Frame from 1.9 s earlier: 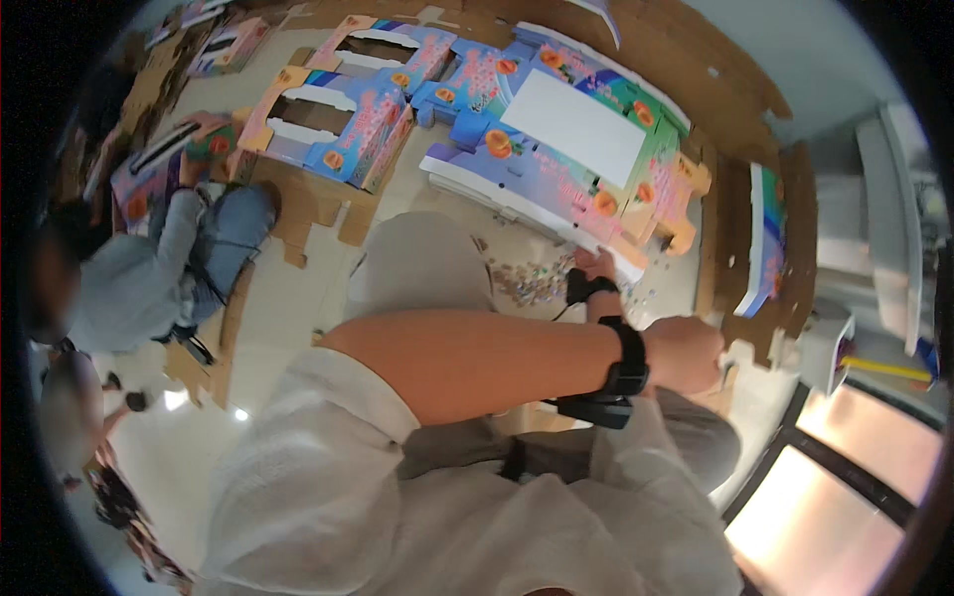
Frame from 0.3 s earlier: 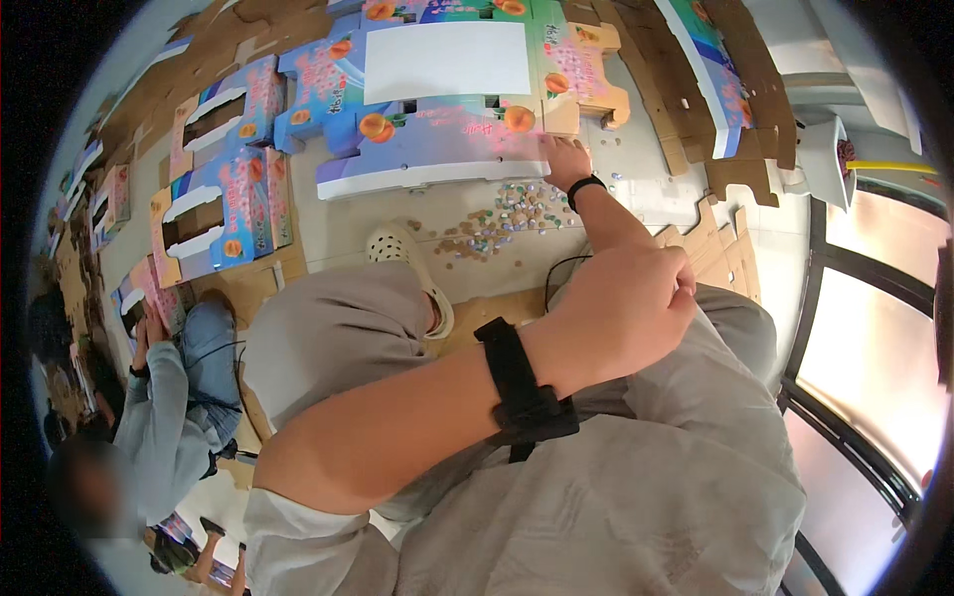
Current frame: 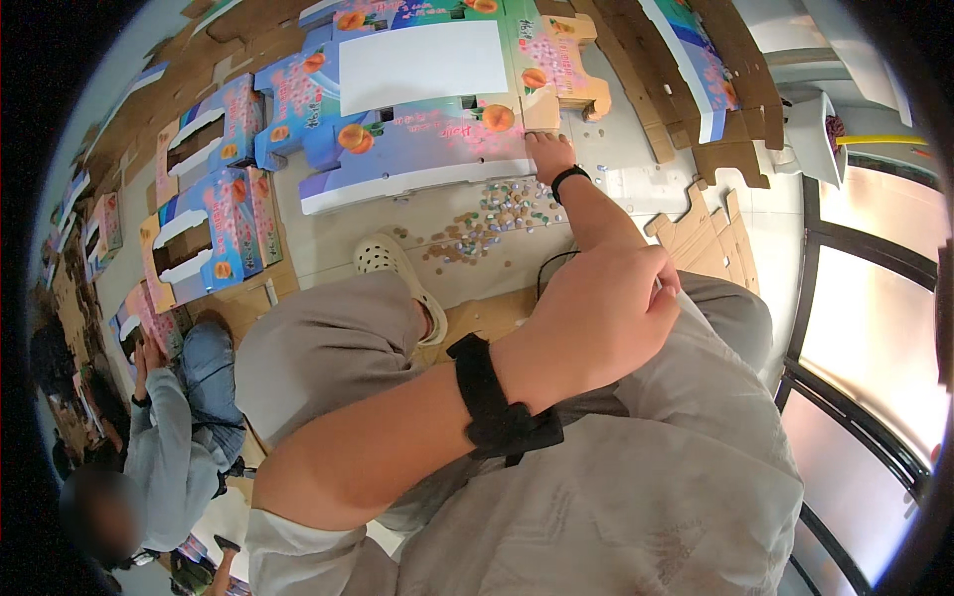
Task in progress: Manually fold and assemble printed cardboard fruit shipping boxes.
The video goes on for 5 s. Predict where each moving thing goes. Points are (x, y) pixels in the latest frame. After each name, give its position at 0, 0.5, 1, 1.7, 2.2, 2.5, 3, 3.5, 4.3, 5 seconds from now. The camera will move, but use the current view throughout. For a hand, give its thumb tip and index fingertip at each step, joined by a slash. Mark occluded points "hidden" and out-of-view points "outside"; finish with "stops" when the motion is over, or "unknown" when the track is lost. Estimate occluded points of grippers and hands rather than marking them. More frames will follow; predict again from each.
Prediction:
peach-printed cardboard box: (201, 238) (201, 238) (201, 238) (201, 238) (201, 238) (195, 233) (164, 238) (277, 53) (624, 61) (748, 60)
left hand: (667, 294)/(665, 289) (669, 293)/(665, 287) (665, 288)/(662, 287) (759, 129)/(772, 142) (198, 212)/(198, 209) (249, 196)/(217, 205) (199, 270)/(151, 241) (385, 416)/(439, 382) (638, 263)/(624, 244) (342, 42)/(349, 32)
right hand: (541, 168)/(532, 139) (527, 180)/(527, 138) (531, 180)/(530, 136) (540, 90)/(555, 65) (745, 212)/(707, 211) (656, 174)/(637, 178) (582, 177)/(563, 165) (648, 169)/outside (652, 145)/(724, 79) (765, 217)/(792, 137)

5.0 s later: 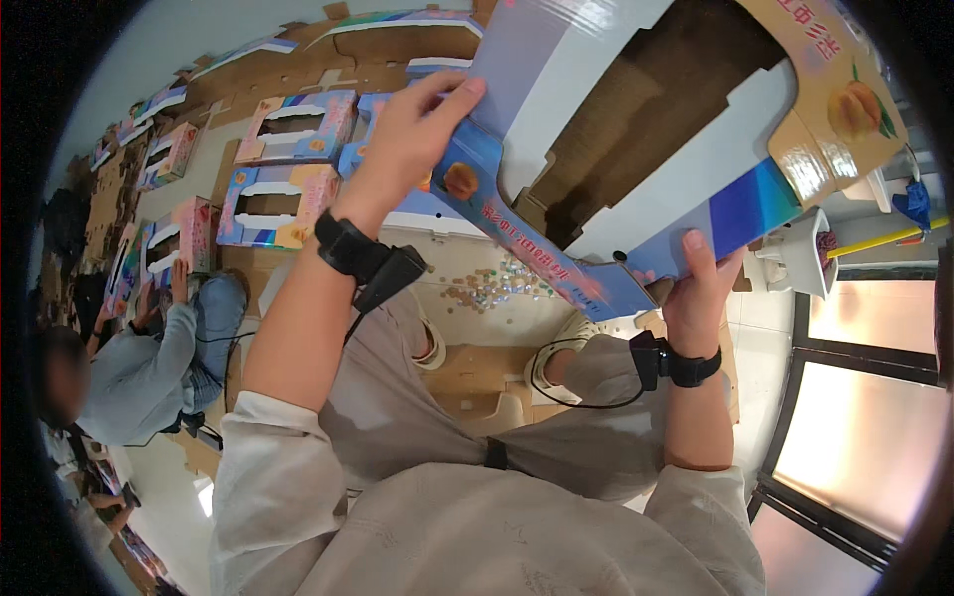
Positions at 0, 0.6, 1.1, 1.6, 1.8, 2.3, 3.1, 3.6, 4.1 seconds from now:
peach-printed cardboard box: (656, 127) (635, 151) (585, 185) (560, 203) (579, 193) (565, 177) (599, 81) (531, 173) (506, 123)
left hand: (476, 92)/(473, 89) (480, 160)/(491, 95) (487, 108)/(451, 56) (520, 130)/(484, 68) (558, 172)/(486, 73) (420, 149)/(424, 100) (415, 68)/(458, 78) (344, 132)/(351, 130) (364, 100)/(372, 96)
right hand: (687, 231)/(725, 195) (695, 243)/(721, 191) (676, 193)/(661, 181) (681, 177)/(648, 171) (606, 195)/(661, 173) (690, 232)/(696, 186) (700, 230)/(699, 203) (554, 256)/(524, 232) (577, 201)/(572, 175)

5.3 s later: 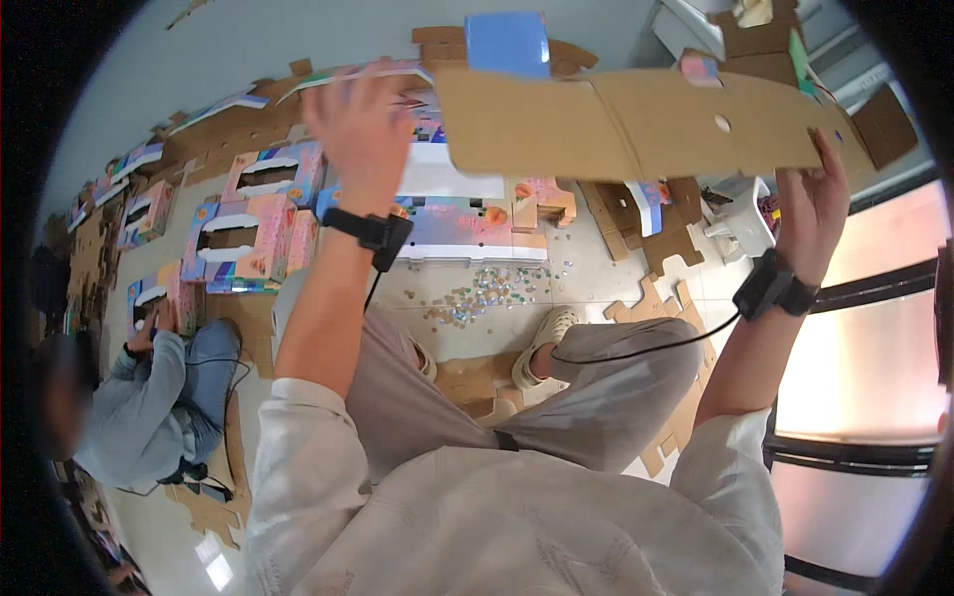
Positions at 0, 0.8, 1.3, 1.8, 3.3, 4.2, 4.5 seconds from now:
peach-printed cardboard box: (626, 112) (603, 29) (558, 6) (520, 63) (446, 108) (458, 156) (438, 163)
left hand: (409, 109)/(413, 79) (460, 163)/(441, 164) (414, 104)/(418, 103) (363, 126)/(360, 120) (323, 104)/(328, 102) (426, 124)/(432, 125) (482, 135)/(489, 137)
right hand: (788, 147)/(807, 128) (820, 69)/(827, 48) unknown

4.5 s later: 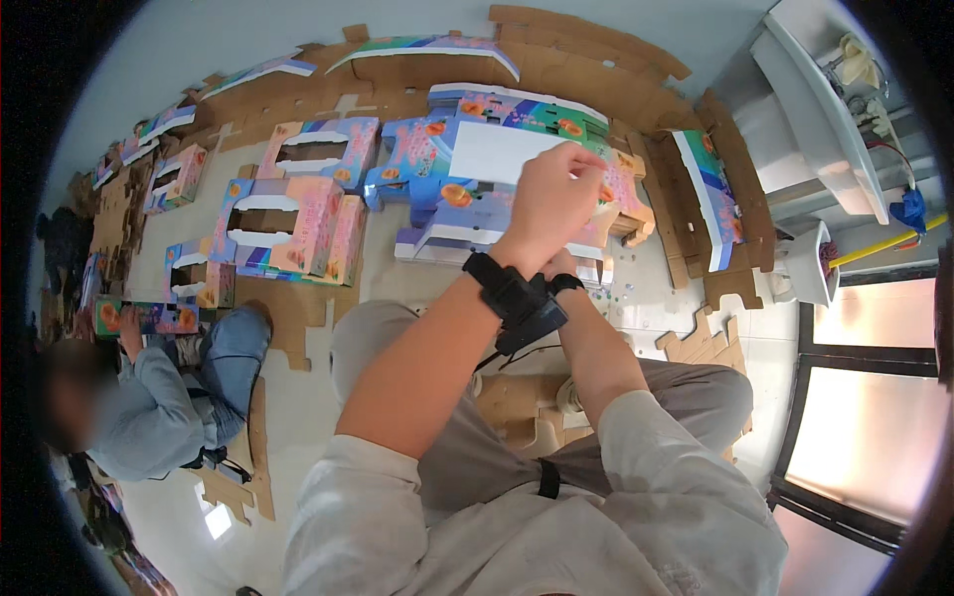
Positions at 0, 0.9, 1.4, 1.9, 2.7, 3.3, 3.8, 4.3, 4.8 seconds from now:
peach-printed cardboard box: (273, 223) (273, 223) (273, 223) (273, 223) (273, 223) (276, 223) (326, 162) (679, 206) (699, 230)
left hand: (592, 169)/(596, 168) (646, 217)/(646, 218) (652, 266)/(653, 263) (662, 285)/(663, 285) (279, 124)/(284, 119) (319, 234)/(302, 226) (341, 261)/(319, 212) (515, 296)/(564, 264) (651, 301)/(653, 261)
right hand: (551, 236)/(546, 236) (562, 273)/(566, 255) (577, 277)/(576, 253) (577, 276)/(574, 250) (739, 202)/(720, 193) (646, 284)/(640, 282) (615, 253)/(609, 241) (741, 219)/(709, 180) (693, 218)/(705, 200)

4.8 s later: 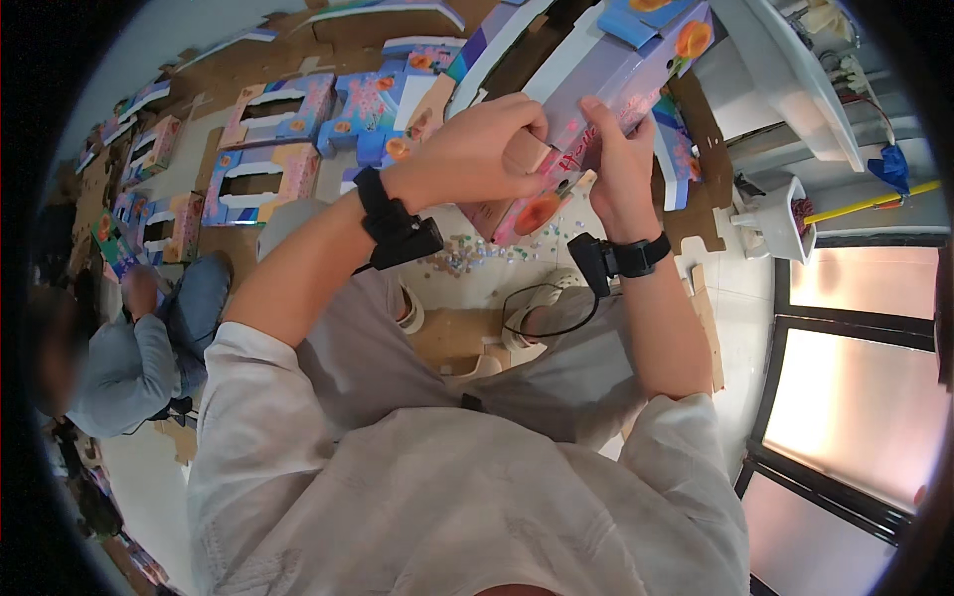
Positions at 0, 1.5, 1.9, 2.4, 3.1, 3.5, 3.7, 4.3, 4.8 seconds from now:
peach-printed cardboard box: (574, 97) (573, 77) (511, 108) (501, 112) (491, 115) (503, 120) (508, 115) (510, 129) (547, 109)
left hand: (541, 182)/(539, 141) (427, 112)/(442, 69) (474, 117)/(438, 5) (473, 126)/(476, 34) (444, 100)/(466, 34) (429, 115)/(412, 10) (400, 108)/(383, 5) (404, 119)/(401, 13) (312, 57)/(291, 47)
right hand: (587, 102)/(615, 98) (623, 138)/(653, 106) (551, 168)/(605, 98) (517, 176)/(575, 99) (496, 183)/(560, 110) (551, 157)/(593, 97) (590, 155)/(615, 95) (587, 160)/(612, 103) (596, 152)/(638, 98)

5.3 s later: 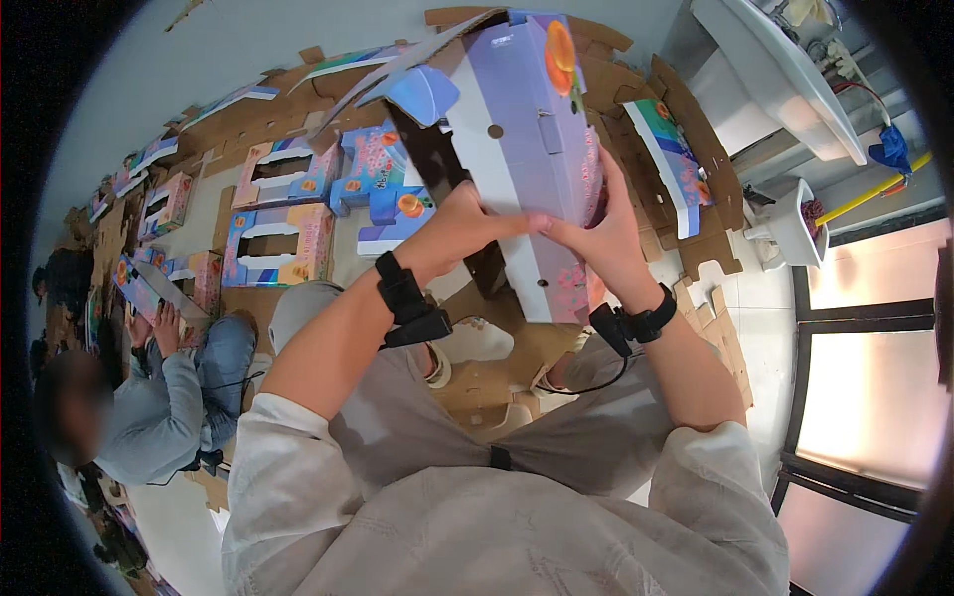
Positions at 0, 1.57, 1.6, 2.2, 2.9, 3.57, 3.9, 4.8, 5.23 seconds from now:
peach-printed cardboard box: (499, 164) (490, 120) (491, 118) (430, 176) (410, 224) (406, 225) (408, 215) (436, 154) (438, 107)
left hand: (537, 214)/(532, 190) (371, 77)/(383, 66) (370, 77)/(382, 65) (398, 247)/(411, 247) (374, 291)/(390, 296) (373, 286)/(381, 290) (374, 281)/(385, 297) (413, 213)/(429, 225) (420, 183)/(435, 191)
right hand: (542, 220)/(595, 146) (555, 176)/(567, 152) (556, 174)/(569, 149) (534, 254)/(518, 258) (550, 277)/(527, 307) (531, 271)/(521, 284) (540, 239)/(541, 241) (583, 175)/(578, 183) (605, 142)/(599, 144)

